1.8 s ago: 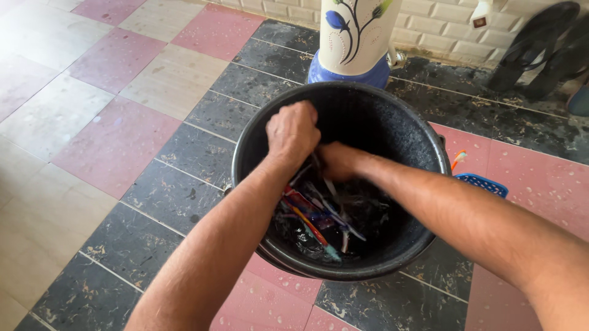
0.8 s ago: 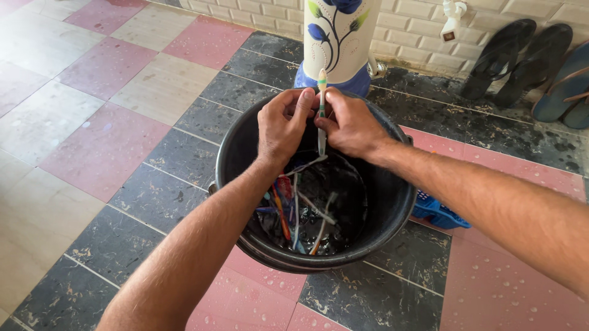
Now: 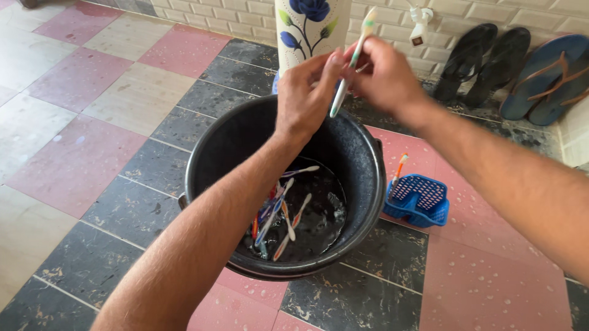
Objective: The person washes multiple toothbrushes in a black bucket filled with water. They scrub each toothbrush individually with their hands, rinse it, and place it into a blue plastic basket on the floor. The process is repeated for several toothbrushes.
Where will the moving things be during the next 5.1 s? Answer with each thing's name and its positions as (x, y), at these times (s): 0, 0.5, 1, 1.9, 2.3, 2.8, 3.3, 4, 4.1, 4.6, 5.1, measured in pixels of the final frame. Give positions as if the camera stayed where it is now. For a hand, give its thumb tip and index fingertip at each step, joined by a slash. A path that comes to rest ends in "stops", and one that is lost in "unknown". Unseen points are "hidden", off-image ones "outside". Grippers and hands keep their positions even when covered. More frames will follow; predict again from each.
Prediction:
white and green toothbrush: (352, 63) (446, 74) (441, 140) (424, 175) (425, 177) (420, 178) (408, 187) (410, 183) (410, 182) (412, 180) (424, 185)
left hand: (338, 57)/(338, 52) (400, 87)/(397, 73) (417, 125)/(415, 118) (425, 145)/(418, 140) (424, 146)/(418, 142) (416, 158)/(410, 156) (417, 161)/(411, 158) (414, 128)/(419, 122) (413, 130)/(418, 124) (411, 156)/(416, 149) (406, 156)/(414, 149)
right hand: (340, 68)/(343, 59) (436, 78)/(474, 33) (430, 144)/(443, 104) (422, 179)/(424, 154) (425, 170)/(423, 152) (429, 185)/(427, 155) (434, 188)/(422, 175) (388, 179)/(390, 160) (389, 179)/(390, 162) (420, 168)/(418, 158) (426, 166)/(433, 162)

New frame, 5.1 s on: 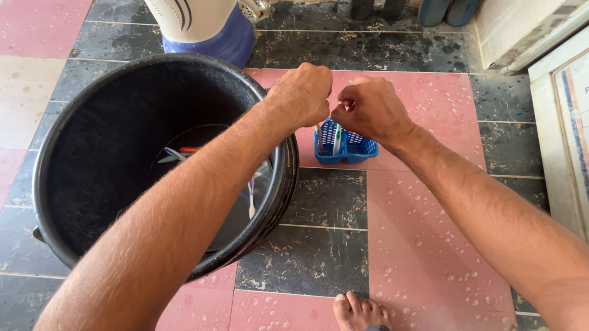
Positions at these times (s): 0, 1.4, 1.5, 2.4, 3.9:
white and green toothbrush: (338, 134) (338, 127) (338, 127) (313, 143) hidden
left hand: (315, 104)/(324, 93) (322, 106)/(323, 94) (322, 105)/(324, 95) (304, 65)/(303, 62) (194, 205)/(185, 203)
right hand: (339, 110)/(346, 103) (341, 112)/(343, 102) (341, 113)/(343, 101) (333, 80)/(325, 71) (224, 202)/(223, 197)

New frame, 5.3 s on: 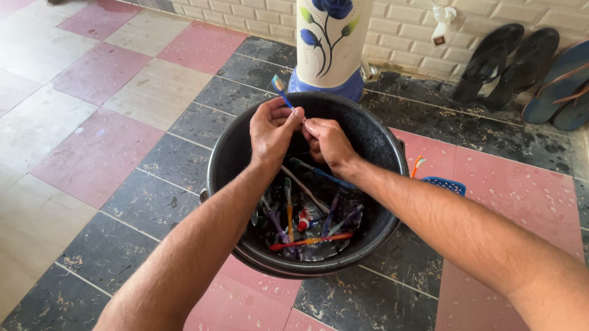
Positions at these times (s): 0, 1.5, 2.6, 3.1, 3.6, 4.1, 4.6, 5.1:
blue toothbrush with pale pink handle: (294, 109) (295, 130) (297, 106) (297, 107) (296, 106) (289, 113) (291, 114) (292, 117)
left hand: (300, 110)/(286, 98) (290, 95)/(280, 95) (300, 103)/(302, 120) (299, 104)/(304, 118) (300, 106)/(306, 104) (304, 110)/(296, 110) (301, 108)/(298, 104) (303, 116)/(300, 116)
right hand: (309, 121)/(310, 136) (305, 123)/(295, 145) (310, 114)/(309, 142) (310, 112)/(316, 149) (308, 119)/(300, 131) (295, 133)/(290, 144) (297, 127)/(293, 138) (292, 138)/(292, 151)

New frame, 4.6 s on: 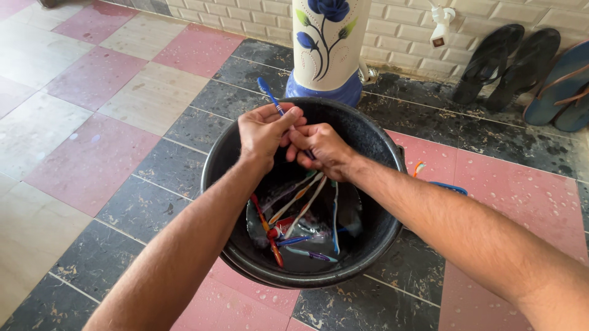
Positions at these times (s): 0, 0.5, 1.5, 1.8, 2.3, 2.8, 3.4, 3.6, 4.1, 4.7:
blue toothbrush with pale pink handle: (284, 118) (285, 121) hidden hidden (305, 160) (302, 157) (311, 147) (312, 152) (315, 142) (301, 168)
left hand: (294, 112)/(292, 107) (296, 120)/(294, 120) (295, 211)/(300, 203) (295, 215)/(298, 200) (315, 174)/(305, 170) (311, 169)/(304, 163) (316, 165)/(321, 170) (309, 192)/(317, 183) (314, 179)/(319, 177) (292, 201)/(293, 196)
right hand: (291, 132)/(287, 143) (286, 142)/(287, 156) (325, 215)/(324, 212) (319, 204)/(321, 201) (295, 145)/(293, 135) (288, 141)/(290, 133) (304, 113)/(305, 112) (306, 132)/(305, 118) (315, 109)/(312, 95) (294, 160)/(306, 149)

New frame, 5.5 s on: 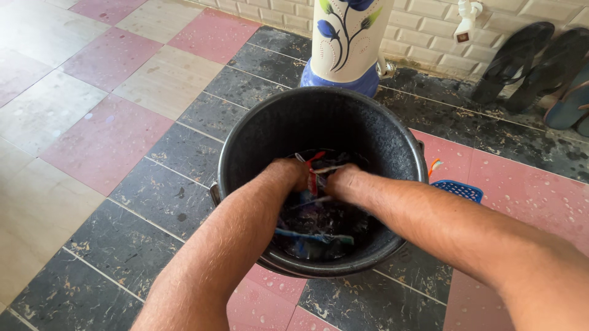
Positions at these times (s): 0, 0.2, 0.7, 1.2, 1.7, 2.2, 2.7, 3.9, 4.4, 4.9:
blue toothbrush with pale pink handle: (315, 155) (314, 155) (312, 153) (319, 126) (328, 119) (337, 119) (343, 106) (344, 107) (332, 119) (343, 109)
left hand: (305, 185)/(302, 182) (310, 186)/(304, 184) (314, 159)/(319, 158) (325, 149)/(324, 146) (330, 144)/(330, 138) (334, 151)/(333, 150) (337, 143)/(337, 142) (342, 134)/(342, 146) (334, 144)/(328, 151) (344, 144)/(329, 150)
right hand: (335, 205)/(341, 195) (327, 215)/(333, 208) (319, 150)/(318, 145) (308, 108)/(320, 91) (324, 97)/(334, 109) (334, 98)/(334, 117) (339, 89)/(339, 107) (347, 85)/(352, 65) (326, 104)/(331, 80) (333, 103)/(351, 65)

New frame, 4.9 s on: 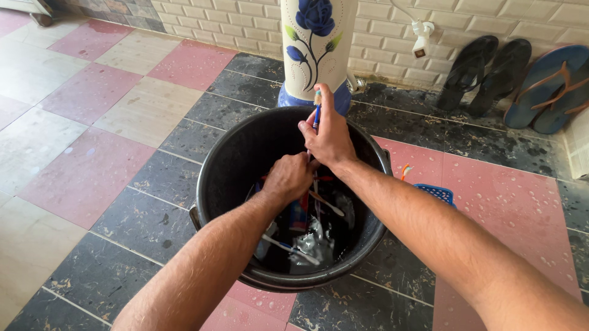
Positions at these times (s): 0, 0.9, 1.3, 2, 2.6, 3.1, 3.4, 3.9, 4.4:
blue toothbrush with pale pink handle: (314, 127) hidden hidden (300, 158) (292, 138) (293, 142) stops
left hand: (319, 159)/(306, 166) (281, 196)/(280, 192) (284, 198)/(281, 193) (296, 128)/(293, 141) (296, 127)/(296, 116) (296, 142)/(301, 115) (294, 134)/(297, 116) (294, 131)/(295, 120) (293, 125)/(295, 120)
right hand: (302, 122)/(315, 86) (305, 206)/(304, 201) (315, 215)/(317, 214) (294, 169)/(301, 168) (294, 151)/(297, 151) (296, 153)/(295, 156) (297, 154)/(295, 157) (286, 156)/(292, 169) (285, 155)/(296, 164)

